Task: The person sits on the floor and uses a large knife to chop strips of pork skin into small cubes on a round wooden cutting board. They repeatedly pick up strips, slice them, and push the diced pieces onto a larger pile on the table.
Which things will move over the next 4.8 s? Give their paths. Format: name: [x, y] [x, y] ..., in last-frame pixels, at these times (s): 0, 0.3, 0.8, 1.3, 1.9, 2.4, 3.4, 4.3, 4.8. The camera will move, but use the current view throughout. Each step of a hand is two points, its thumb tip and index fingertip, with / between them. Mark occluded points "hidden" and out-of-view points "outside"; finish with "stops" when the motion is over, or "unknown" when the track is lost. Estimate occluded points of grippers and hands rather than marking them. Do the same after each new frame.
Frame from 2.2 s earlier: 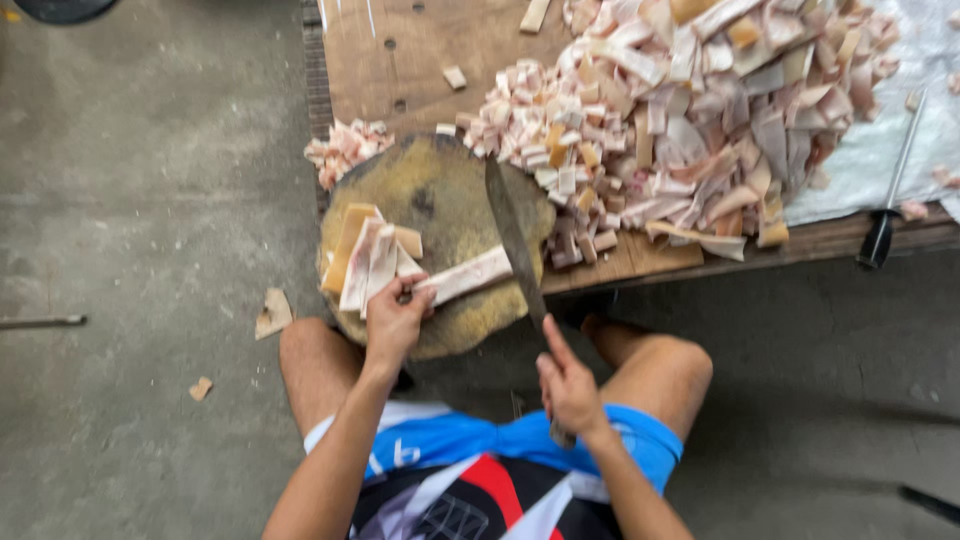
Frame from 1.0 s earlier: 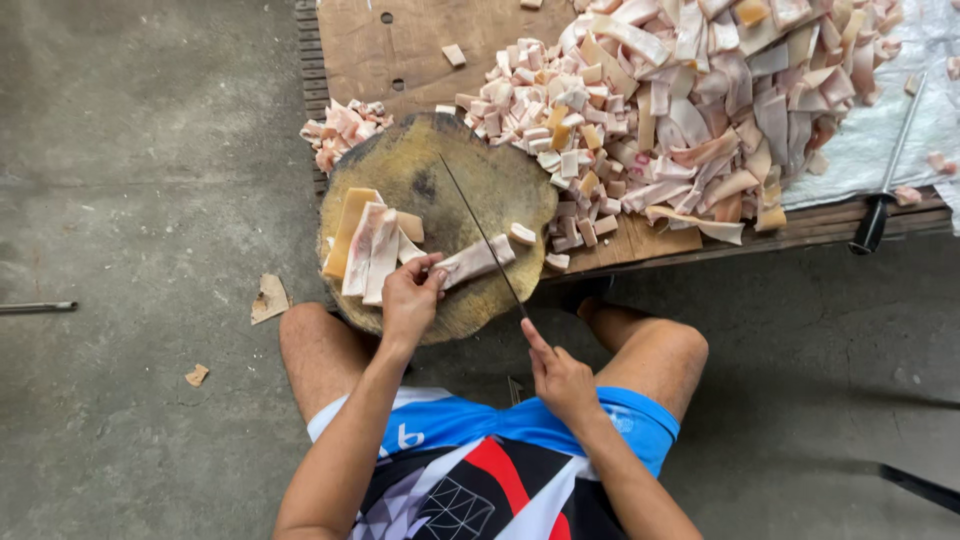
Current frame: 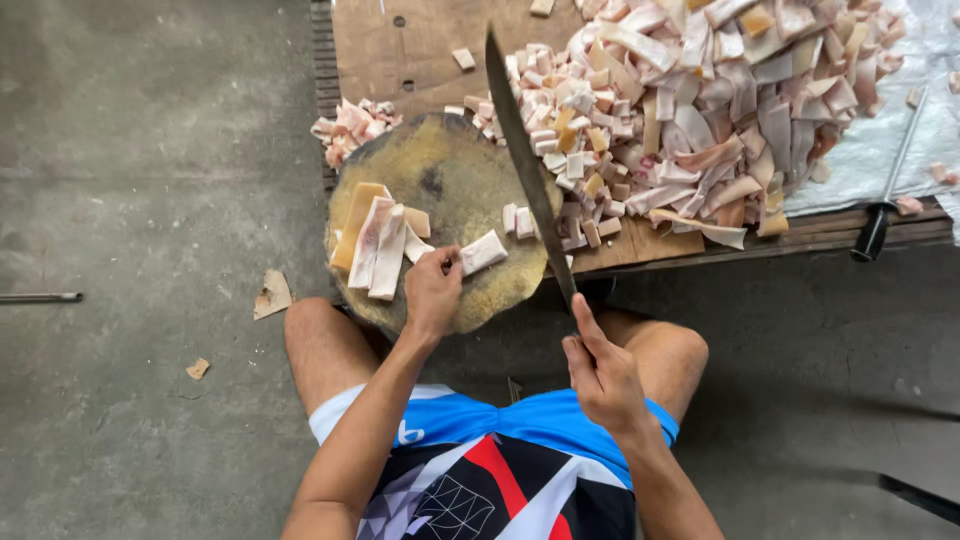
large machete-style knife: [540, 210] [501, 262] [550, 188] [527, 209] [492, 257] [655, 220] [534, 283] [534, 227] [527, 255]
white pork skin strip: [387, 255] [387, 255] [387, 255] [387, 255] [387, 255] [387, 255] [473, 236] [484, 264] [478, 275]
left hand: [459, 261]/[455, 250] [458, 261]/[455, 251] [457, 242]/[453, 238] [454, 251]/[449, 238] [489, 277]/[448, 237] [576, 100]/[542, 56] [448, 235]/[442, 231] [452, 285]/[443, 274] [449, 278]/[446, 272]
right hand: [568, 346]/[578, 295] [532, 353]/[530, 313] [568, 362]/[596, 330] [553, 345]/[563, 295] [531, 369]/[533, 324] [622, 355]/[652, 315] [560, 334]/[554, 303] [565, 344]/[574, 298] [552, 334]/[555, 295]

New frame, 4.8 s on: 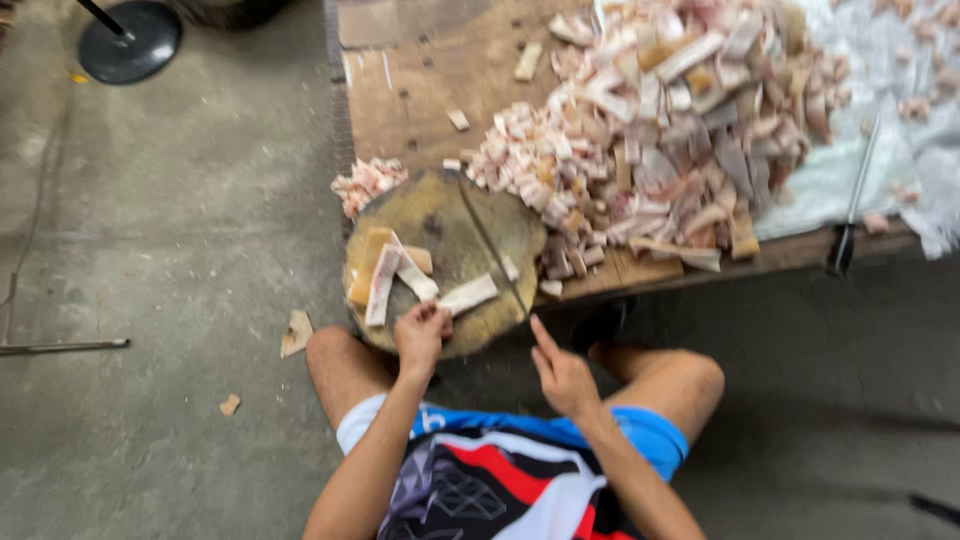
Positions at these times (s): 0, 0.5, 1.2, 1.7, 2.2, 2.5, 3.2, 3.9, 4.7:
large machete-style knife: [509, 279] [487, 282] [485, 290] [478, 283] [498, 283] [506, 283] [459, 296] [461, 300] [466, 267]
white pork skin strip: [465, 297] [468, 282] [465, 290] [453, 290] [460, 300] [457, 301] [452, 302] [452, 312] [459, 282]
left hand: [444, 303]/[442, 299] [451, 299]/[447, 293] [455, 296]/[450, 289] [445, 302]/[448, 290] [442, 320]/[471, 296] [459, 288]/[452, 292] [445, 310]/[443, 311] [444, 311]/[447, 311] [433, 297]/[433, 284]
right hand: [534, 351]/[535, 314] [515, 361]/[512, 325] [509, 367]/[512, 330] [511, 371]/[514, 330] [518, 367]/[524, 327] [524, 367]/[532, 328] [485, 379]/[486, 339] [498, 375]/[497, 338] [501, 375]/[503, 336]

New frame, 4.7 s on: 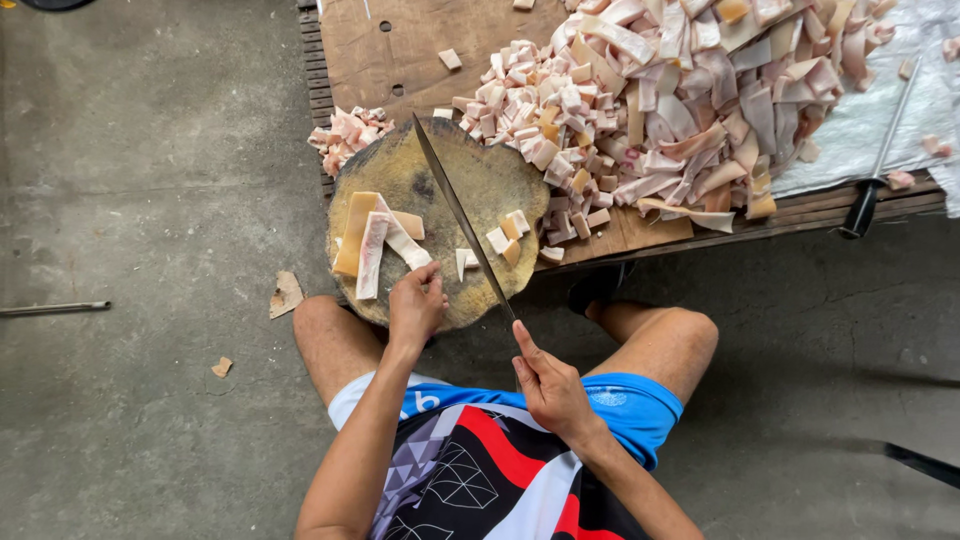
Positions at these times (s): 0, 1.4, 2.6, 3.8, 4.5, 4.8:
large machete-style knife: [475, 247] [525, 251] [521, 226] [546, 194] [517, 222] [520, 228]
pink-streaked pork skin strip: [370, 255] [370, 255] [384, 234] [483, 248] [475, 251] [475, 246]
left hand: [438, 278]/[437, 263] [483, 256]/[463, 221] [396, 258]/[378, 242] [451, 258]/[449, 248] [447, 264]/[444, 257] [453, 263]/[452, 256]
right hand: [516, 363]/[518, 322] [547, 359]/[558, 311] [537, 308]/[551, 269] [576, 358]/[601, 325] [549, 353]/[564, 320] [550, 334]/[554, 290]

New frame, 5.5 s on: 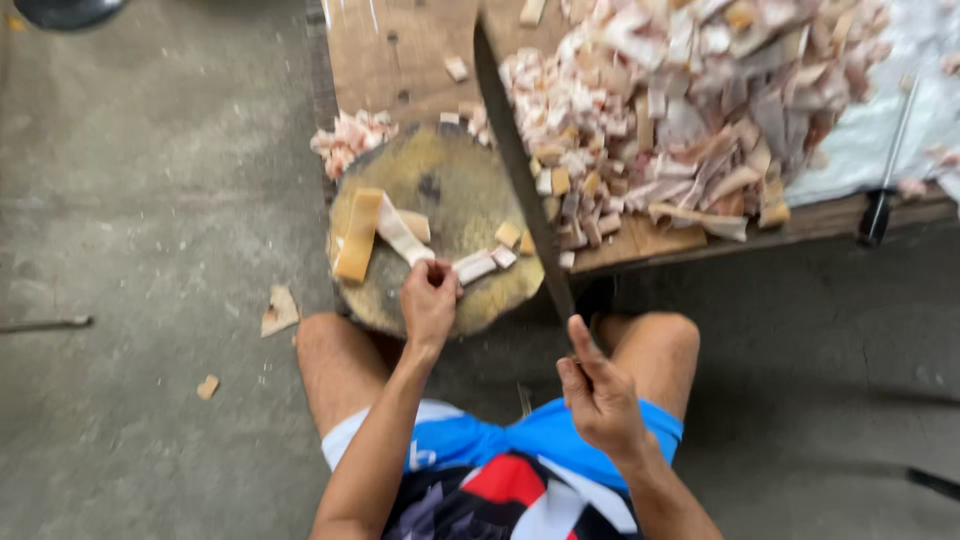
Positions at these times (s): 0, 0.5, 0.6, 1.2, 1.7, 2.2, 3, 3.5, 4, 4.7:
large machete-style knife: [535, 218] [521, 255] [572, 222] [573, 264] [542, 278] [529, 215] [518, 223] [526, 206] [505, 249] [504, 233]
pink-streaked pork skin strip: [473, 268] [451, 271] hidden hidden hidden hidden hidden hidden hidden hidden
yellow-brown pork skin strip: [358, 234] [358, 234] [358, 234] [358, 234] [376, 246] [455, 254] [469, 270] stops
left hand: [452, 272]/[449, 270] [472, 276]/[444, 252] [490, 283]/[455, 236] [445, 167]/[438, 135] [369, 234]/[364, 223] [430, 268]/[425, 261] [447, 278]/[437, 268] [452, 278]/[441, 266] [451, 261]/[444, 260] [472, 275]/[459, 261]
right hand: [563, 367]/[576, 318] [551, 368]/[559, 320] [580, 349]/[600, 301] [579, 367]/[595, 320] [560, 353]/[568, 310] [569, 380]/[587, 331] [551, 389]/[571, 351] [560, 385]/[578, 337] [535, 358]/[540, 308] [540, 385]/[551, 333]

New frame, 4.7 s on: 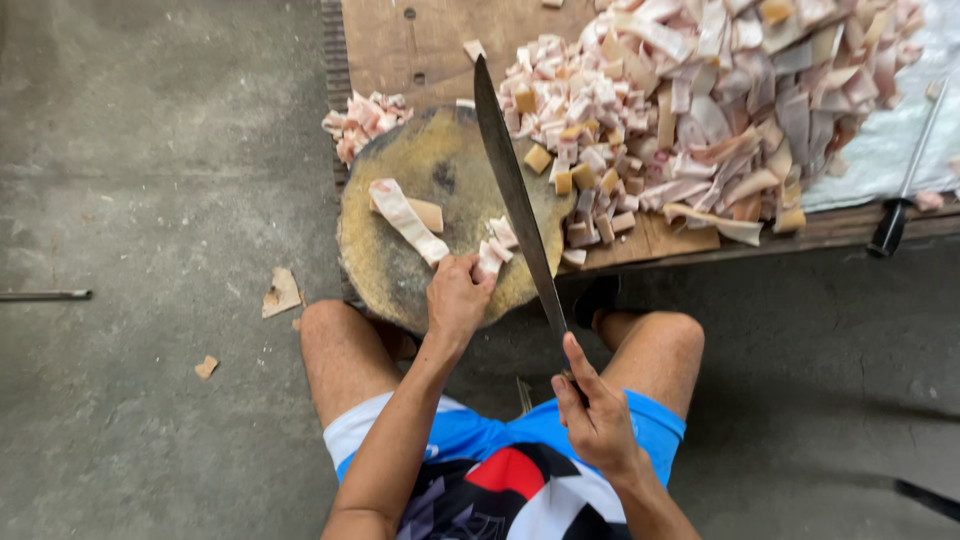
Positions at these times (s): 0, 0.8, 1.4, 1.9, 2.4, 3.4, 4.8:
large machete-style knife: [528, 233] [532, 243] [516, 234] [491, 271] [509, 254] [490, 277] [531, 241]
curved white pork skin strip: [406, 222] [406, 222] [406, 222] [406, 222] [406, 222] [406, 222] [442, 259]
left hand: [490, 273]/[477, 259] [487, 275]/[478, 284] [448, 278]/[445, 275] [451, 288]/[448, 284] [495, 255]/[493, 248] [495, 320]/[466, 286] [436, 244]/[445, 234]
right hand: [556, 386]/[570, 335] [556, 394]/[570, 345] [540, 379]/[553, 329] [516, 360]/[514, 325] [536, 361]/[542, 316] [524, 370]/[525, 327] [545, 322]/[554, 280]

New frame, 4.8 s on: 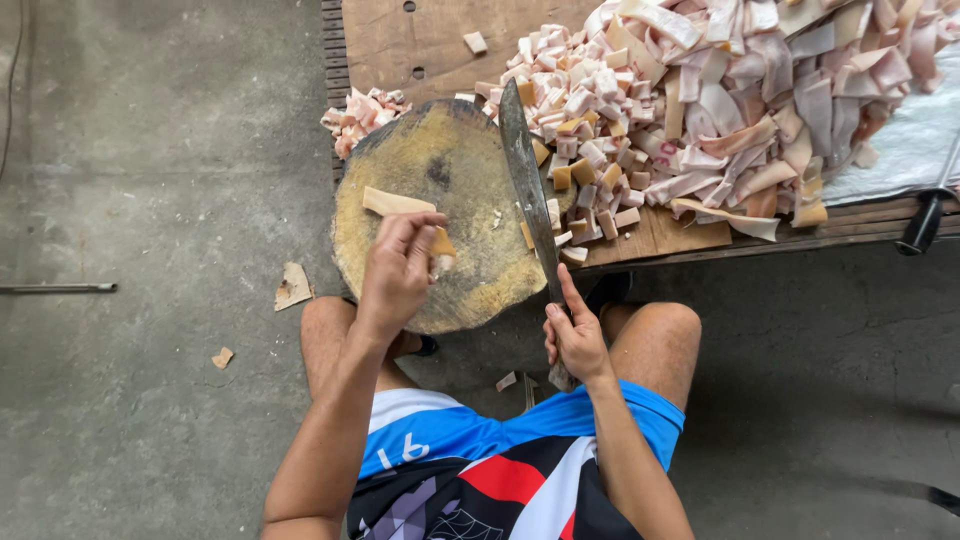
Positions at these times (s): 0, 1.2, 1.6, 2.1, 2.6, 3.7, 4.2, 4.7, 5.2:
large machete-style knife: [538, 225] [521, 259] [555, 186] [560, 185] [529, 233] [498, 249] [543, 230] [523, 248] [488, 253]
curved white pork skin strip: [437, 247] [473, 253] [490, 244] [489, 251] [491, 251] [473, 244] hidden hidden hidden
short tan pork skin strip: [398, 204] [398, 204] [398, 204] [398, 204] [398, 204] [398, 204] [397, 186] [459, 279] [452, 270]
left hand: [431, 231]/[441, 219] [438, 270]/[433, 256] [457, 258]/[455, 243] [460, 257]/[458, 244] [461, 248]/[456, 233] [467, 247]/[456, 232] [464, 211]/[450, 180] [458, 271]/[447, 249] [444, 271]/[435, 262]
right hand: [550, 312]/[562, 267] [549, 354]/[556, 319] [567, 365]/[596, 332] [583, 361]/[601, 315] [550, 350]/[561, 298] [524, 355]/[532, 311] [560, 365]/[577, 315] [545, 356]/[555, 307] [516, 359]/[516, 314]

